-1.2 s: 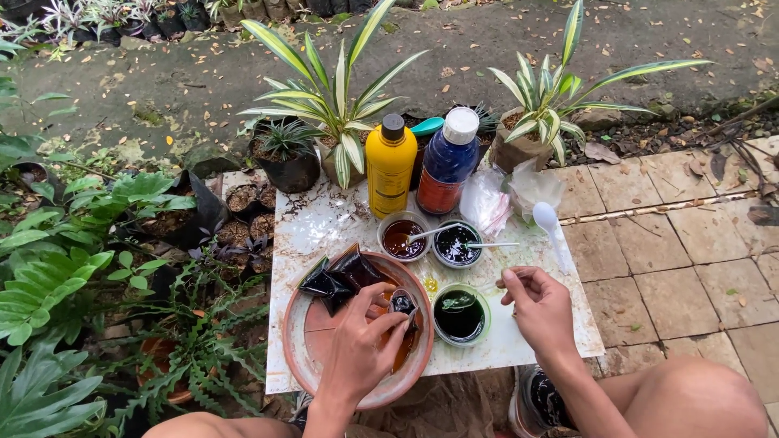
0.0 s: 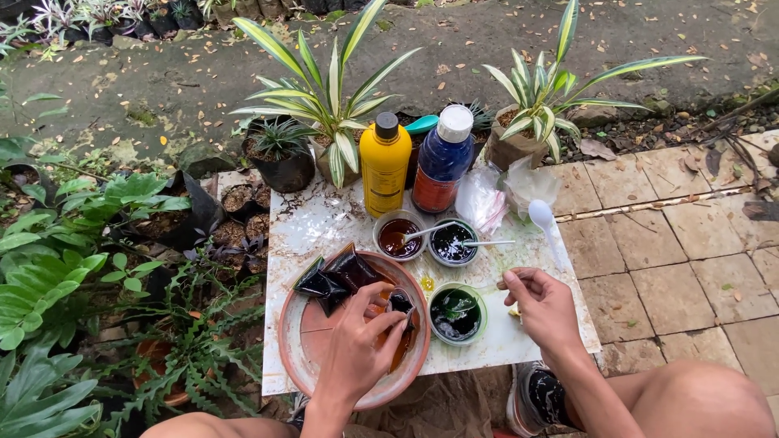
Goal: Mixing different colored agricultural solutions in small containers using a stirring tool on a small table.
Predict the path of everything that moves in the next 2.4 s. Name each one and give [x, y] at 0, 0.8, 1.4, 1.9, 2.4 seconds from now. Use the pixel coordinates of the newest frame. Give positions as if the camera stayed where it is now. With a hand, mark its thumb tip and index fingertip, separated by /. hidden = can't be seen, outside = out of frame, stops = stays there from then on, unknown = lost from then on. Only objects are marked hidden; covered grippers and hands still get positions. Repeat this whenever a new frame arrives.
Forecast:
small clear plastic spoon: [482, 291] [429, 292] [481, 287] hidden hidden
right hand: [505, 274]/[502, 276] [448, 280]/[445, 274] [497, 262]/[494, 263] [485, 284]/[505, 270] [711, 302]/[735, 297]

